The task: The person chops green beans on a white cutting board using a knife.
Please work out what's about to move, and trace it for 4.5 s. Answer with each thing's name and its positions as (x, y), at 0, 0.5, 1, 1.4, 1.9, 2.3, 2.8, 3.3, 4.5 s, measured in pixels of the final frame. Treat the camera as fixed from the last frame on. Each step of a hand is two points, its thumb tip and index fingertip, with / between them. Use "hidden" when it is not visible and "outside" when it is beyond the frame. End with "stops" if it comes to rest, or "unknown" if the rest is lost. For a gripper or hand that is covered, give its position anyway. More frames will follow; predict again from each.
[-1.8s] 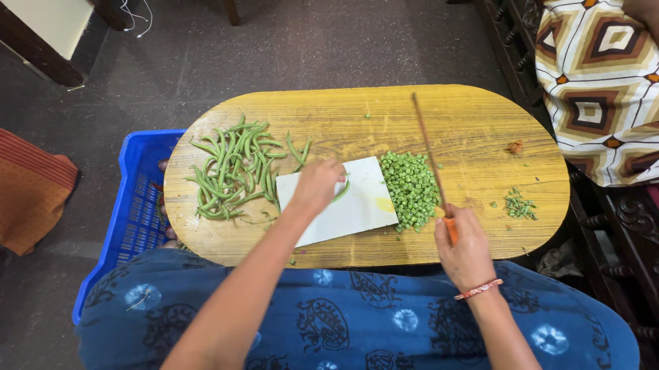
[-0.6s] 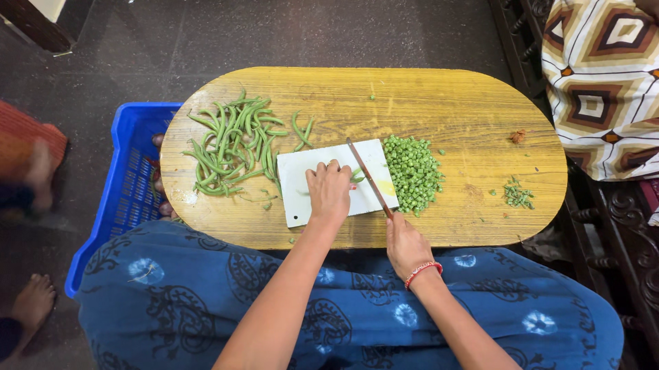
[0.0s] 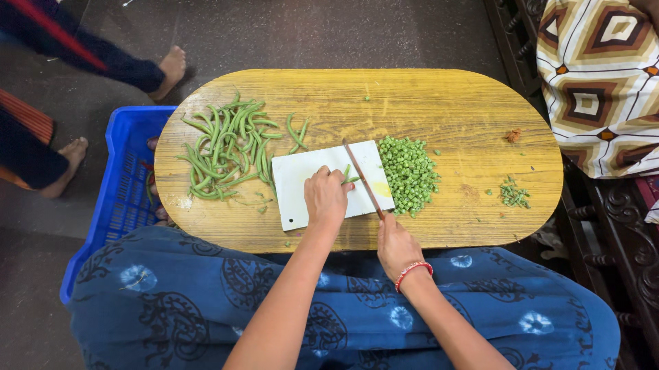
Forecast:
orange-handled knife: (371, 193) (367, 193) (392, 191) (431, 191) (450, 192) (490, 240) (500, 227) (480, 223) (446, 208)
pair of green beans: (334, 185) (335, 187) (328, 192) (326, 193) (327, 196) (327, 196) (327, 196) (327, 196) (332, 199)
left hand: (352, 186)/(343, 183) (352, 184)/(344, 183) (349, 187)/(347, 184) (374, 178)/(375, 166) (372, 284)/(385, 277) (340, 312)/(353, 307) (288, 295)/(302, 286) (305, 285)/(318, 279) (348, 198)/(354, 181)
right hand: (380, 223)/(387, 226) (373, 223)/(378, 221) (395, 217)/(397, 223) (424, 204)/(419, 213) (443, 205)/(434, 212) (477, 256)/(465, 256) (486, 239)/(474, 239) (466, 238)/(454, 239) (438, 230)/(428, 230)

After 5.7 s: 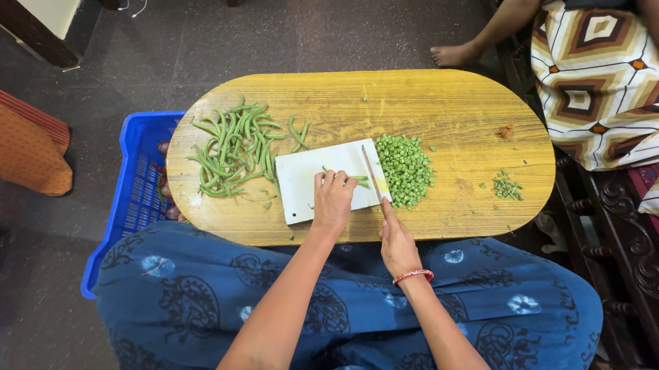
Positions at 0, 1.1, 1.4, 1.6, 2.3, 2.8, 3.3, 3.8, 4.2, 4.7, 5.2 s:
left hand: (348, 188)/(353, 181) (356, 176)/(359, 173) (355, 175)/(359, 169) (357, 175)/(359, 167) (356, 174)/(358, 168) (354, 176)/(356, 168) (352, 178)/(355, 172) (353, 176)/(354, 171) (350, 176)/(352, 175) stops
right hand: (385, 222)/(385, 197) (392, 231)/(394, 192) (388, 238)/(384, 195) (388, 241)/(383, 197) (388, 238)/(378, 195) (389, 242)/(380, 200) (382, 233)/(376, 192) (387, 243)/(378, 199) (387, 247)/(378, 202) (390, 243)/(379, 201) (382, 239)/(375, 196)

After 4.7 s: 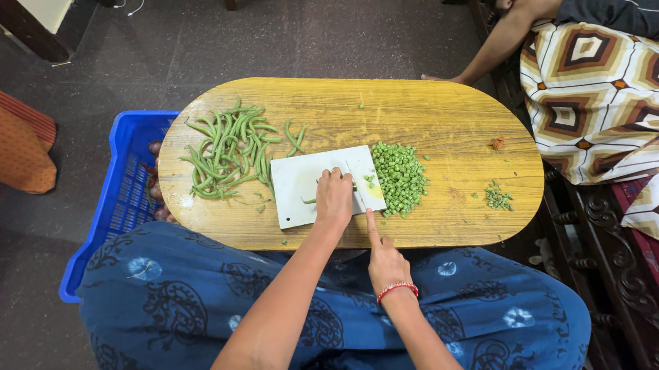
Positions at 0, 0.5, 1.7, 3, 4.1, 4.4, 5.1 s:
orange-handled knife: (361, 201) (359, 197) (353, 192) (349, 192) (368, 190) (365, 191) (377, 194)
pair of green beans: (331, 191) (328, 190) (327, 191) (325, 189) (339, 180) stops
right hand: (382, 254)/(372, 211) (374, 249)/(368, 206) (371, 244)/(363, 201) (365, 242)/(359, 200) (384, 242)/(378, 199) (381, 244)/(373, 201) (389, 247)/(383, 202)

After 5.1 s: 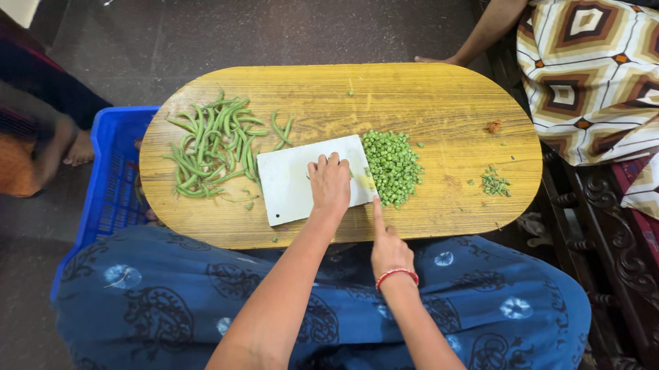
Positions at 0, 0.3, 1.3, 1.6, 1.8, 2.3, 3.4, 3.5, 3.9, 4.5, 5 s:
orange-handled knife: (372, 188) (359, 188) (357, 193) (356, 189) (353, 185) (351, 187) (346, 180) (347, 181) (363, 187) (346, 188) (343, 180)
left hand: (343, 175)/(344, 171) (343, 174)/(344, 168) (340, 179)/(339, 171) (336, 179)/(339, 169) (336, 177)/(340, 166) (333, 181)/(337, 172) (333, 178)/(334, 167) (333, 178)/(334, 168) (334, 183)/(331, 175) (327, 180)/(329, 172) (327, 182)/(330, 172)
right hand: (385, 243)/(378, 196) (375, 241)/(370, 198) (377, 249)/(367, 202) (373, 243)/(365, 201) (368, 234)/(361, 193) (370, 240)/(360, 196) (365, 232)/(356, 189) (365, 231)/(355, 188) (381, 237)/(371, 194) (369, 241)/(356, 196) (364, 232)/(352, 188)

